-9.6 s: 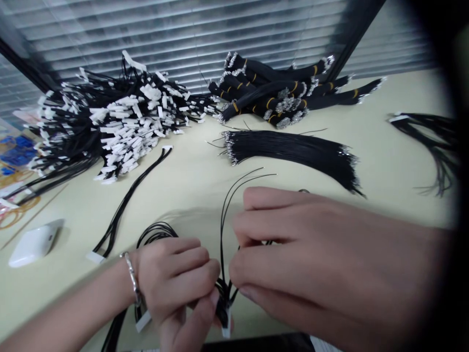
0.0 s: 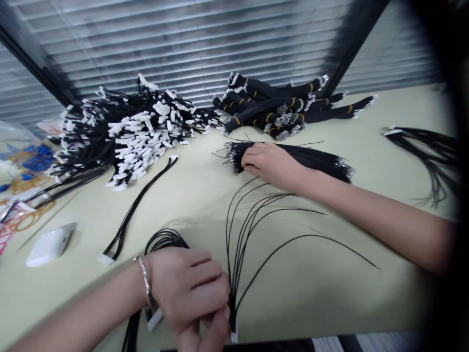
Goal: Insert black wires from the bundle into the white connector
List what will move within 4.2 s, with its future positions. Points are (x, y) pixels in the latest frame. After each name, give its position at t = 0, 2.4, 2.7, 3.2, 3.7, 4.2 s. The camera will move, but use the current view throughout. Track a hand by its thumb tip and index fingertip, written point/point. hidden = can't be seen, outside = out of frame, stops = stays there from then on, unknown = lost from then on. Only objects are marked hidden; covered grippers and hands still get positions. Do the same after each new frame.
white connector with black wires: (233, 321) (223, 324) stops
left hand: (232, 304)/(212, 306) (216, 316)/(213, 292) unknown

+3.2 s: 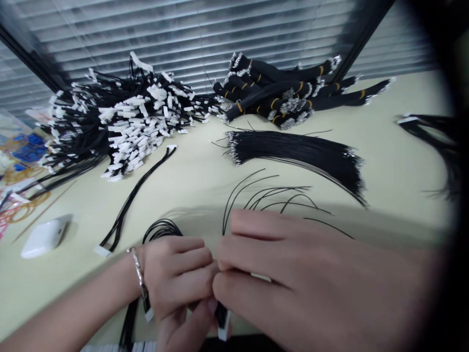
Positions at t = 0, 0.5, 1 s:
left hand: (214, 297)/(203, 297) (211, 288)/(201, 297) (213, 288)/(204, 298)

